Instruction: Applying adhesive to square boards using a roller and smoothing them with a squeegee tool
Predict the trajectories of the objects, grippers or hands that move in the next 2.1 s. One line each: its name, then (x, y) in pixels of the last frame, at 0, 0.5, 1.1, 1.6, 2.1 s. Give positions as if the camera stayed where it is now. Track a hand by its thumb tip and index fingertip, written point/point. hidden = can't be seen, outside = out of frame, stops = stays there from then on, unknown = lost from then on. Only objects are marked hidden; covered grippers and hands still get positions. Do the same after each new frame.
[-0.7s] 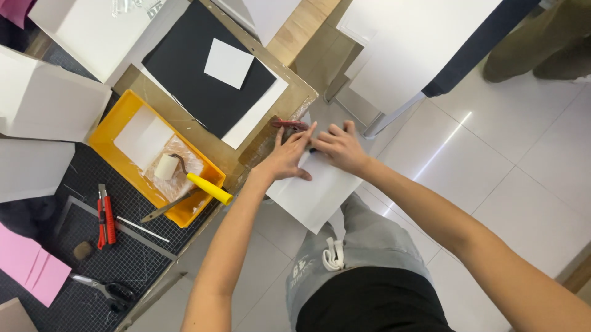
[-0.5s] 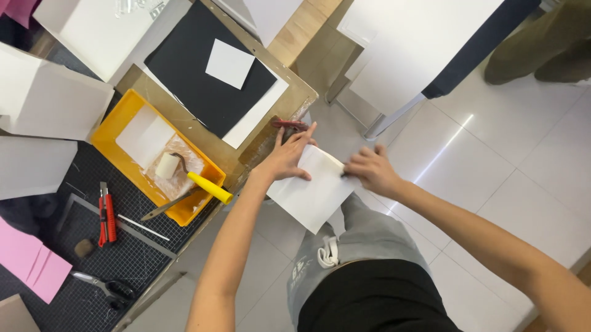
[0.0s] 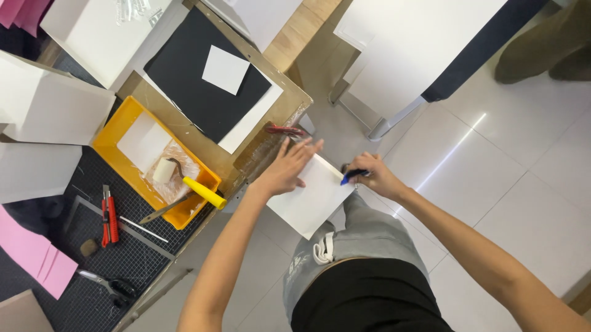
blue and black squeegee: (353, 175) (352, 168) (336, 167) (352, 175) (364, 172)
left hand: (305, 189)/(319, 141) (306, 189)/(314, 129) (304, 188)/(309, 126) (304, 189)/(312, 130) (342, 191)/(323, 163)
right hand: (344, 178)/(344, 171) (341, 172)/(343, 168) (333, 164)/(337, 165) (349, 176)/(348, 174) (358, 176)/(359, 156)

